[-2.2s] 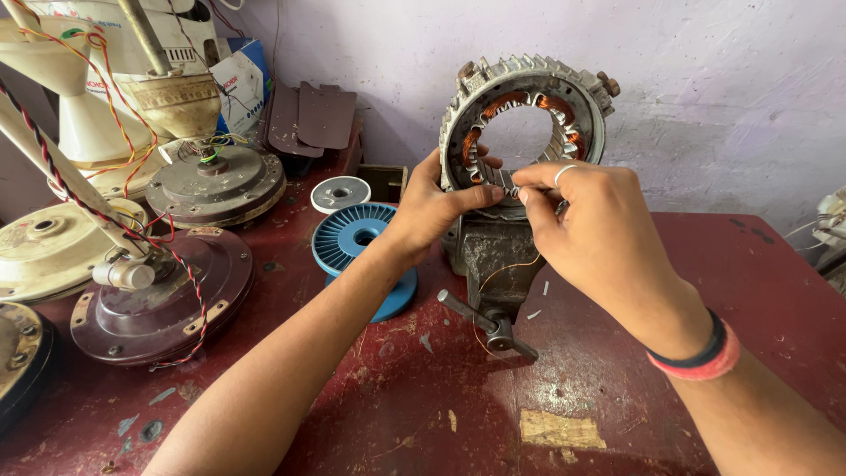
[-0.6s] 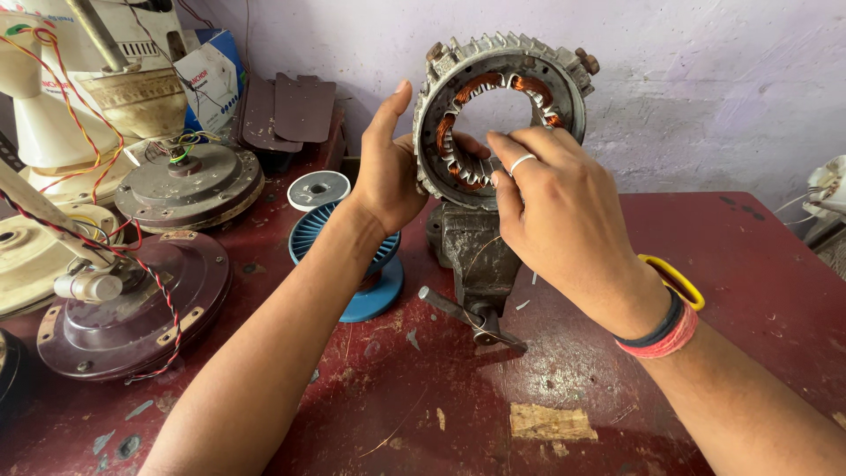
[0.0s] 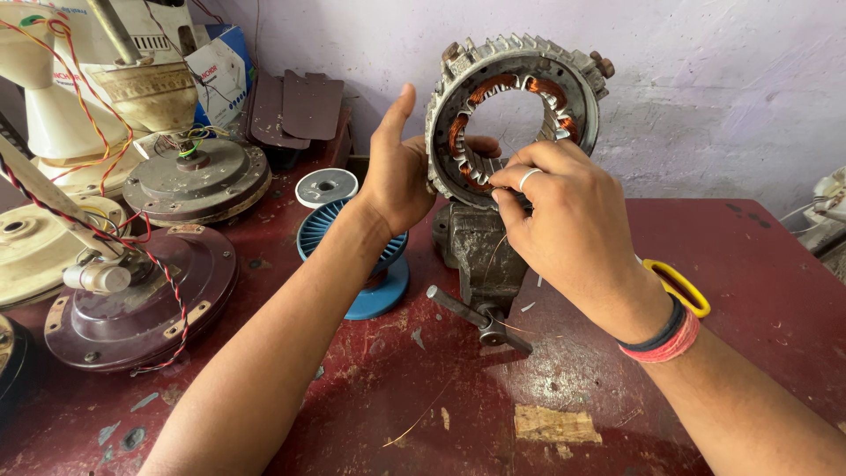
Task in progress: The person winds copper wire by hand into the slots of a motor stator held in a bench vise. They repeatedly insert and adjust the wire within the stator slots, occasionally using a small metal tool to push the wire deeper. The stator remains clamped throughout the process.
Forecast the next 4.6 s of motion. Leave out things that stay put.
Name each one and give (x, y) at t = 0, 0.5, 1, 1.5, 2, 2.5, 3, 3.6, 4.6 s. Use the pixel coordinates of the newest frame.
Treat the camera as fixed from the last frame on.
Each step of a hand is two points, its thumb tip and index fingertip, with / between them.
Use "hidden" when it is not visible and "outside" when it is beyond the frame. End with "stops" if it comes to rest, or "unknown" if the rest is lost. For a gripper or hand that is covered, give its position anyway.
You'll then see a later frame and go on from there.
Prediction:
thin copper wire strand: (497, 249) (505, 249) (508, 245) (513, 242) (510, 238) (511, 233) (520, 246) (542, 268) (526, 233)
left hand: (401, 87)/(491, 138) (416, 134)/(479, 143) (424, 184)/(472, 156) (476, 194)/(471, 163) (490, 191)/(475, 170) (493, 185)/(469, 152) (490, 187)/(472, 146) (488, 190)/(473, 151) (484, 185)/(466, 127)
right hand: (498, 191)/(498, 184) (501, 195)/(501, 192) (511, 196)/(512, 191) (519, 198)/(523, 180) (521, 185)/(525, 179) (518, 180)/(522, 181) (519, 197)/(519, 193) (515, 216)/(521, 213) (689, 51)/(688, 73)

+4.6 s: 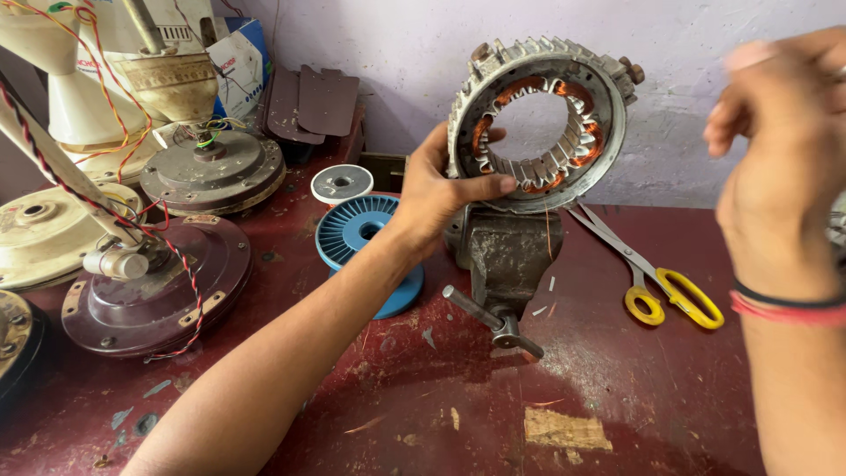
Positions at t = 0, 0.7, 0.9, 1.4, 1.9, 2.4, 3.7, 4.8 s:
thin copper wire strand: (549, 238) (553, 241) (550, 241) (551, 243) (541, 238) (564, 237) (561, 236) (557, 216)
left hand: (508, 188)/(491, 128) (516, 189)/(498, 136) (516, 190)/(500, 139) (517, 197)/(499, 145) (513, 196)/(495, 146) (517, 192)/(500, 139) (517, 193)/(507, 192) (538, 211)/(539, 191)
right hand: (732, 60)/(726, 82) (546, 179)/(547, 144) (544, 184)/(563, 126) (538, 194)/(558, 145) (543, 183)/(551, 139) (543, 192)/(545, 155) (555, 193)/(557, 145) (552, 192)/(553, 148)

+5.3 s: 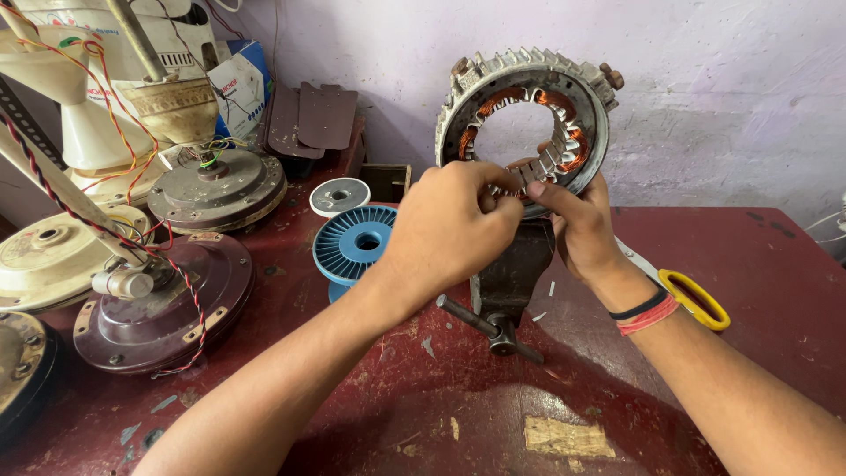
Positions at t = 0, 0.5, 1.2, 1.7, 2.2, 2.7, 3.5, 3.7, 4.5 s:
left hand: (506, 201)/(512, 193) (495, 212)/(490, 213) (509, 210)/(497, 217) (518, 205)/(540, 203) (524, 213)/(527, 215) (505, 205)/(496, 210) (507, 212)/(506, 206) (507, 213)/(505, 203) (508, 205)/(493, 189)

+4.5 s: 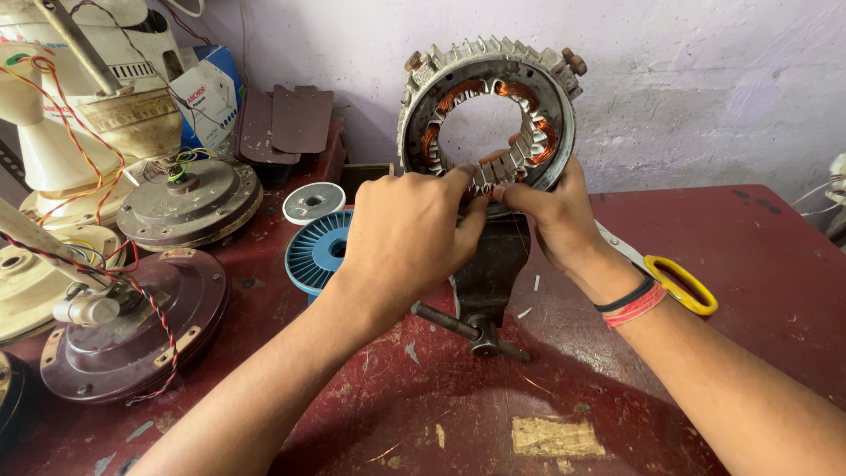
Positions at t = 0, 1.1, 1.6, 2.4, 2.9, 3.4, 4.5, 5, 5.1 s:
thin copper wire strand: (522, 235) (516, 224) (521, 229) (520, 226) (520, 223) (520, 225) (526, 219) (515, 208) (513, 206)
left hand: (477, 200)/(462, 186) (466, 242)/(456, 208) (448, 253)/(477, 175) (438, 254)/(453, 178) (438, 255)/(459, 182) (437, 277)/(463, 180) (481, 185)/(453, 113) (475, 192)/(455, 129) (475, 192)/(456, 130)
right hand: (504, 190)/(507, 152) (570, 94)/(534, 99) (468, 150)/(458, 151) (457, 148)/(457, 154) (458, 149)/(460, 156) (464, 153)/(459, 158) (758, 55)/(736, 113) (496, 197)/(485, 175) (497, 196)/(487, 176)

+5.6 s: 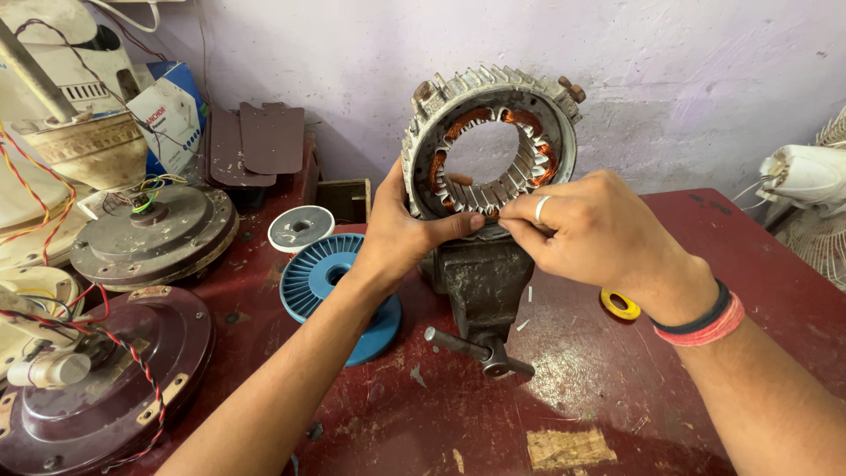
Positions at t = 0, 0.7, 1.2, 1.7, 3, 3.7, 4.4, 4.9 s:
thin copper wire strand: (504, 222) hidden hidden hidden (528, 251) stops
right hand: (508, 222)/(507, 217) (498, 224)/(498, 219) (491, 220)/(502, 212) (525, 228)/(520, 219) (498, 215)/(510, 150) (495, 221)/(508, 150) (501, 217)/(509, 156) (495, 217)/(503, 151)

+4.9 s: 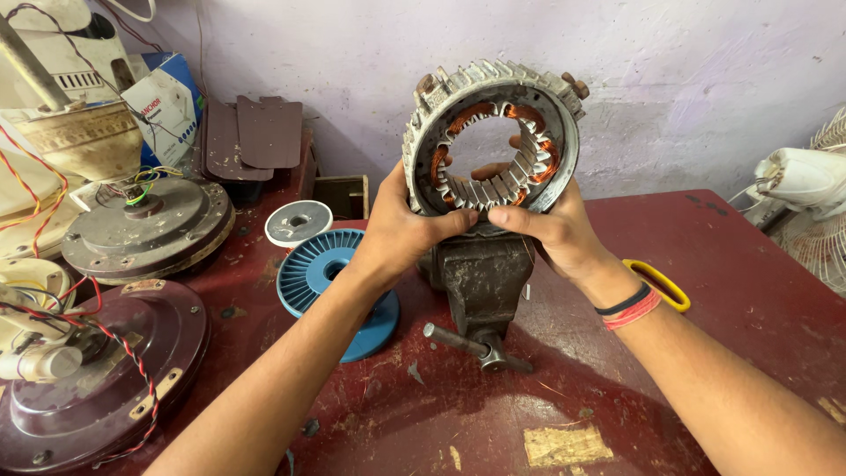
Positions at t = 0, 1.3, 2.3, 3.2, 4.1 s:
thin copper wire strand: (526, 249) (526, 244) (491, 291) (495, 283) (495, 283)
right hand: (497, 214)/(505, 149) (507, 273)/(557, 271) outside (513, 199)/(514, 143) (514, 215)/(500, 181)

